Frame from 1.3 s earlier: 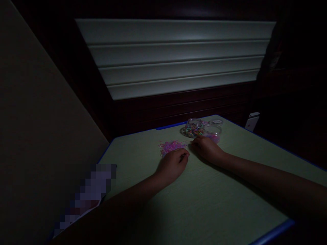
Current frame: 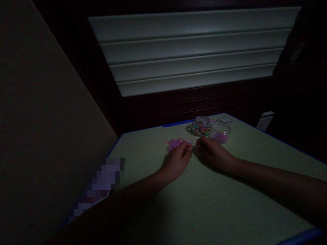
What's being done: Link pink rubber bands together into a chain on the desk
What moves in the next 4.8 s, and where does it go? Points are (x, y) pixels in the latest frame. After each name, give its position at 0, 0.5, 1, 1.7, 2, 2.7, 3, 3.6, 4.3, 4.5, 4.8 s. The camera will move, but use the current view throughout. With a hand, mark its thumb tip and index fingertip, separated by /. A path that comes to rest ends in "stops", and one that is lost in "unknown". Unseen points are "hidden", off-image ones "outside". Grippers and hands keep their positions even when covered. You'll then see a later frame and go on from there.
small pink rubber band: (194, 146) (194, 147) (194, 146) (193, 148) (194, 148) (194, 147) (194, 147) (192, 147) (195, 149) (197, 147) (203, 141)
right hand: (201, 148)/(199, 149) (200, 148)/(197, 149) (199, 146)/(197, 148) (198, 149)/(197, 153) (198, 148)/(198, 152) (198, 149)/(196, 150) (198, 148)/(196, 150) (196, 149)/(195, 150) (201, 151)/(199, 152) (203, 151)/(202, 152) (208, 142)/(208, 142)

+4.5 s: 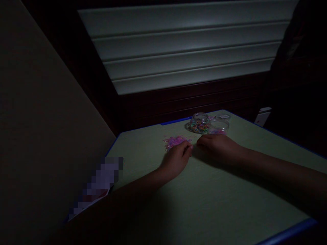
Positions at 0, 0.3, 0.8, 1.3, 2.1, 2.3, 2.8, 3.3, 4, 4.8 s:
small pink rubber band: (196, 144) (202, 137) (219, 122) (217, 123) hidden hidden hidden hidden hidden hidden
small pink rubber band: hidden hidden hidden hidden hidden hidden hidden (197, 138) (195, 141) (192, 143)
left hand: (192, 148)/(192, 153) (192, 148)/(193, 153) (192, 149)/(193, 154) (193, 149)/(193, 153) (194, 150)/(193, 154) (194, 150)/(194, 154) (194, 150)/(193, 155) (194, 150)/(193, 155) (190, 144)/(191, 142) (189, 144)/(190, 152)
right hand: (202, 147)/(201, 149) (207, 138)/(207, 139) (222, 121)/(225, 123) (220, 122)/(223, 124) (199, 140)/(196, 137) (198, 140)/(195, 136) (197, 141)/(198, 143) (199, 140)/(200, 142) (201, 143)/(198, 142) (200, 147)/(197, 145)

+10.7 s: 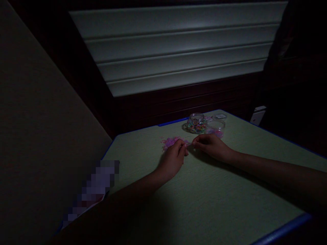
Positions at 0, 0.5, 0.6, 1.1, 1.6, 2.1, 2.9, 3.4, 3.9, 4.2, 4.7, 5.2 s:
small pink rubber band: (190, 144) (191, 145) (192, 145) (213, 118) (216, 120) hidden hidden hidden hidden hidden hidden hidden
left hand: (186, 146)/(187, 151) (188, 148)/(189, 151) (189, 148)/(189, 152) (189, 148)/(189, 152) (188, 148)/(189, 152) (189, 148)/(189, 153) (191, 153)/(191, 157) (192, 155)/(192, 158) (192, 154)/(192, 158) (191, 153)/(191, 157) (191, 152)/(192, 156) (187, 148)/(188, 151)
right hand: (194, 143)/(193, 147) (199, 147)/(196, 149) (200, 146)/(197, 148) (220, 120)/(220, 121) (222, 121)/(221, 122) (212, 128)/(210, 127) (192, 145)/(190, 143) (190, 144)/(191, 144) (192, 141)/(191, 144) (194, 140)/(192, 141) stops

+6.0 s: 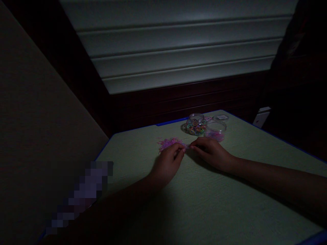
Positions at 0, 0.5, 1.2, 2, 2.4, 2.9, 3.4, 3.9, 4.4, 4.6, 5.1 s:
small pink rubber band: (187, 148) (187, 148) (187, 149) (187, 149) (188, 149) (187, 148) (190, 147) (219, 120) hidden hidden hidden
left hand: (185, 151)/(186, 152) (185, 152)/(185, 155) (186, 151)/(186, 153) (185, 152)/(186, 153) (185, 153)/(186, 153) (185, 152)/(186, 153) (186, 152)/(187, 153) (188, 155)/(192, 158) (180, 149)/(182, 149) (178, 147)/(180, 149) (178, 148)/(179, 148)
right hand: (194, 148)/(189, 150) (194, 148)/(191, 151) (192, 148)/(196, 156) (192, 151)/(190, 153) (193, 149)/(190, 152) (193, 148)/(191, 151) (197, 151)/(193, 150) (224, 122)/(220, 121) (198, 148)/(190, 146) (190, 151)/(186, 150) (188, 153)/(185, 152)

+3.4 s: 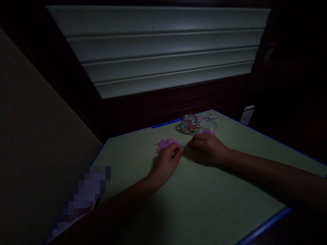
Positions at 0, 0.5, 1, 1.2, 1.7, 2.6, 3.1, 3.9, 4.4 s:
small pink rubber band: (186, 145) (211, 119) hidden hidden hidden hidden hidden hidden hidden
left hand: (183, 150)/(184, 152) (185, 153)/(189, 155) (177, 148)/(179, 148) (175, 146)/(177, 147) (175, 147)/(176, 147) (181, 147)/(181, 144) (180, 147)/(181, 146) stops
right hand: (193, 148)/(189, 148) (215, 120)/(212, 119) (193, 146)/(186, 145) (186, 149)/(183, 148) (185, 151)/(182, 151) (186, 143)/(184, 145) (185, 144)/(184, 146) (186, 138)/(188, 148) (184, 143)/(188, 151)

